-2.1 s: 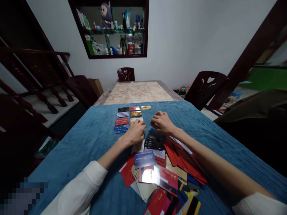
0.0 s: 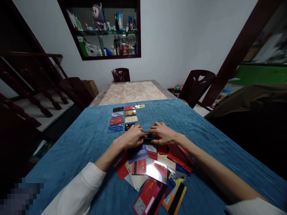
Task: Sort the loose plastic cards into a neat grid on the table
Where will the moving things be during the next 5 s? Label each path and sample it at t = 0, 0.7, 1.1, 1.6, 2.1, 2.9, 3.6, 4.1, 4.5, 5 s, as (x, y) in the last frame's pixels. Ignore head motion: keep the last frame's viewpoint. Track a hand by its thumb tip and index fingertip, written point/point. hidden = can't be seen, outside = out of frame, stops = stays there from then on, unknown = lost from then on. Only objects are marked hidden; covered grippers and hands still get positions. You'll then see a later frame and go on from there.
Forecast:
black plastic card with white text: (148, 136) (149, 132) (149, 129) (149, 130) (149, 128) (146, 129) (147, 126) stops
left hand: (143, 139)/(141, 142) (141, 133)/(145, 135) (141, 133)/(144, 135) (141, 134)/(143, 137) (142, 133)/(144, 134) (144, 131)/(146, 133) (141, 128)/(143, 128) (141, 127)/(143, 126) (140, 127)/(144, 123) (140, 127)/(145, 120)
right hand: (153, 142)/(148, 136) (155, 134)/(153, 134) (155, 129)/(153, 129) (154, 129)/(152, 128) (152, 127)/(150, 125) (148, 127)/(146, 127) (151, 128)/(148, 122) (153, 126)/(149, 121) stops

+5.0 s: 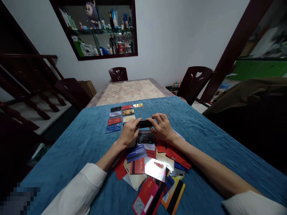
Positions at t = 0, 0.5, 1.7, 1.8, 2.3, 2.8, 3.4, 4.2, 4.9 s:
black plastic card with white text: (145, 124) (145, 124) (132, 116) (129, 113) (118, 107) (115, 107) (115, 109) stops
left hand: (138, 126)/(143, 119) (139, 129)/(143, 117) (126, 121)/(129, 112) (124, 119)/(126, 110) (114, 113)/(116, 105) (111, 111)/(113, 108) (112, 112)/(114, 111) (111, 112)/(115, 109) (114, 114)/(116, 113)
right hand: (150, 125)/(147, 120) (149, 126)/(147, 119) (139, 118)/(134, 111) (136, 117)/(132, 109) (125, 109)/(122, 104) (120, 108)/(119, 106) (121, 110)/(119, 109) (122, 111)/(121, 110) (125, 112)/(124, 113)

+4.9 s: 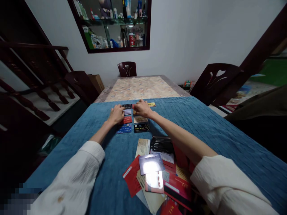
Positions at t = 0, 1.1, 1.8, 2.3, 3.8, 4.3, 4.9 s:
dark blue plastic card: (151, 164) (151, 164) (148, 163) (149, 164) (147, 153) (146, 152) (145, 150)
left hand: (124, 112)/(126, 111) (138, 146)/(141, 144) (147, 172)/(148, 160) (146, 170)/(148, 162) (138, 154)/(142, 152) (138, 152)/(142, 152) (136, 151)/(140, 150)
right hand: (136, 111)/(135, 111) (154, 143)/(153, 143) (157, 173)/(150, 158) (156, 172)/(152, 162) (156, 151)/(152, 150) (155, 151)/(149, 147) (156, 151)/(150, 145)

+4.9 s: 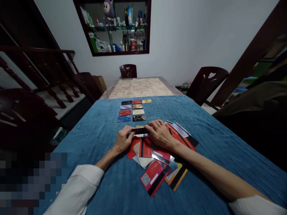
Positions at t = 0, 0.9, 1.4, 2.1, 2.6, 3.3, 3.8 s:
dark blue plastic card: (140, 131) (140, 130) (139, 128) (132, 121) (125, 117) (124, 119) (125, 119)
left hand: (134, 132)/(136, 132) (134, 132)/(137, 126) (133, 132)/(137, 124) (127, 126)/(128, 116) (120, 121)/(123, 115) (120, 123)/(123, 118) (121, 123)/(123, 120)
right hand: (148, 131)/(144, 128) (148, 131)/(144, 127) (146, 130)/(142, 126) (136, 123)/(133, 117) (130, 120)/(129, 115) (129, 121)/(129, 119) (129, 121)/(129, 119)

